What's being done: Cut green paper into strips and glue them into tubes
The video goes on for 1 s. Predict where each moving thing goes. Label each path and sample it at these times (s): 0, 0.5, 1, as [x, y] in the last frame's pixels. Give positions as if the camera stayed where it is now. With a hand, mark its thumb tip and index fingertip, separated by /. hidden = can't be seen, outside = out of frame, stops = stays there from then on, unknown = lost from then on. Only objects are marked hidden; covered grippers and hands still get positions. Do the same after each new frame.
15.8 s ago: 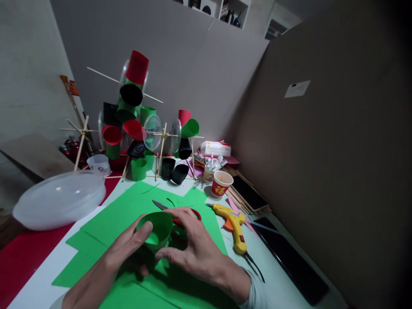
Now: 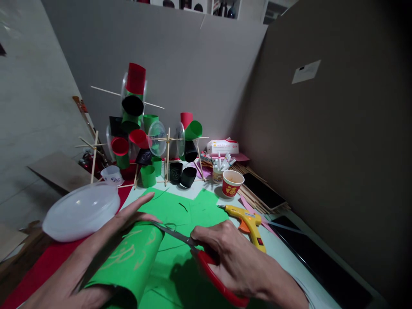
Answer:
right hand: [203, 258]/[207, 257] [208, 264]/[209, 259] [187, 267]/[203, 259]

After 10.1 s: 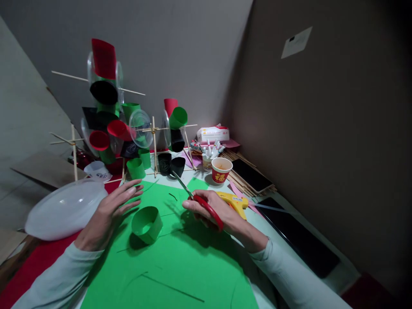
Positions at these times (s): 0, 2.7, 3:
right hand: [178, 201]/[196, 211] [191, 208]/[193, 196] [192, 212]/[194, 196]

